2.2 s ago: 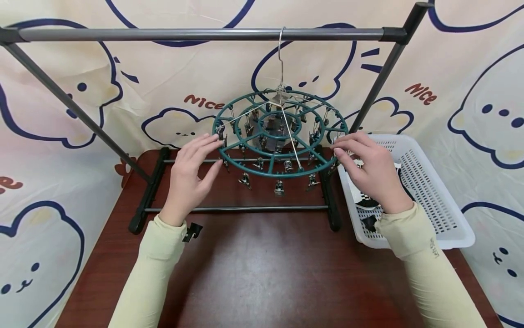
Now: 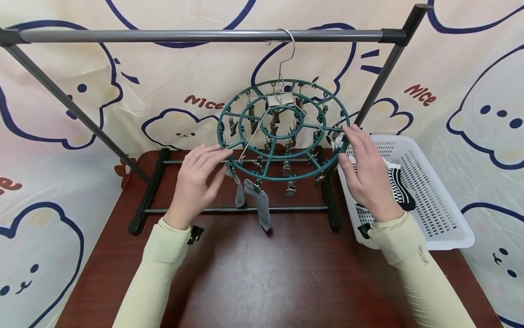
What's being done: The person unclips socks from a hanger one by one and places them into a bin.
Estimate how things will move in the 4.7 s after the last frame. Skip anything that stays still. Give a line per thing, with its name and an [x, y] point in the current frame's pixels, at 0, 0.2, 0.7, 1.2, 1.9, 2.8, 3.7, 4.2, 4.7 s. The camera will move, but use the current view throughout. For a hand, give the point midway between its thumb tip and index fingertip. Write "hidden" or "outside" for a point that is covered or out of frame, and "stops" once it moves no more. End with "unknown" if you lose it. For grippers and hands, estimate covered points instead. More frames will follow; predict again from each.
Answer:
gray sock: [260, 204] [260, 204] [260, 204] [260, 204] [305, 201] [300, 214] [302, 218] stops
left hand: [223, 159] [232, 166] [230, 157] [244, 168] [252, 174] [259, 178] [289, 188] [295, 187] [295, 188]
right hand: [336, 140] [337, 142] [332, 147] [349, 156] [299, 195] [285, 205] [284, 206] stops

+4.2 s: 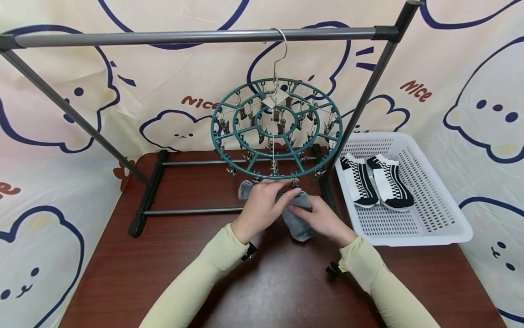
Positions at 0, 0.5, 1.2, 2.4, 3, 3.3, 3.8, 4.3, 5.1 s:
gray sock: [299, 217] [298, 218] [312, 219] [374, 151] [367, 159] [364, 153] [363, 154] [368, 163] [364, 165]
right hand: [282, 206] [280, 209] [295, 213] [376, 134] [368, 143] [363, 145] [363, 147] [370, 163] [366, 167]

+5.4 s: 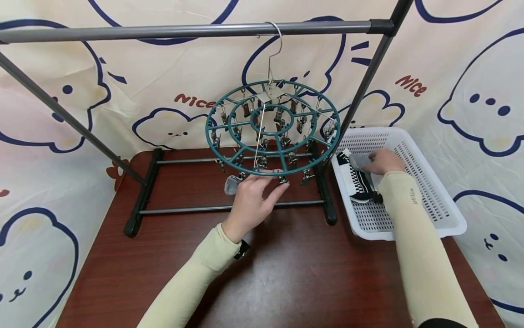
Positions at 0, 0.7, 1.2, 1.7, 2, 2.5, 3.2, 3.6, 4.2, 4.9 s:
gray sock: [231, 185] [231, 185] [231, 185] [231, 185] [231, 185] [279, 211] [279, 220] [282, 222] [306, 217] [366, 181]
left hand: [281, 180] [231, 179] [237, 180] [248, 185] [255, 187] [272, 189] [279, 188] [278, 188] stops
right hand: [361, 163] [357, 145] [336, 161] [311, 184] [298, 192] [264, 209] [261, 209] [264, 218] [289, 213] [347, 178]

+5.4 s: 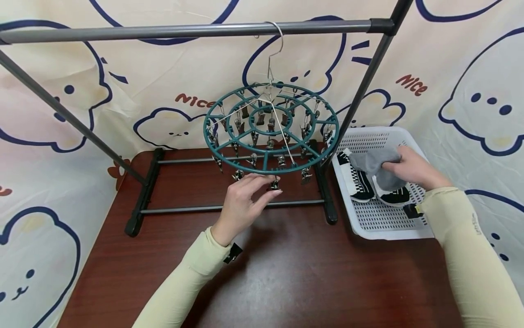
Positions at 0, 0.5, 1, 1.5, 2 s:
gray sock: [385, 168] [383, 176] [367, 182] [365, 182] [367, 177]
right hand: [375, 160] [381, 173] [365, 178] [358, 172] [359, 169]

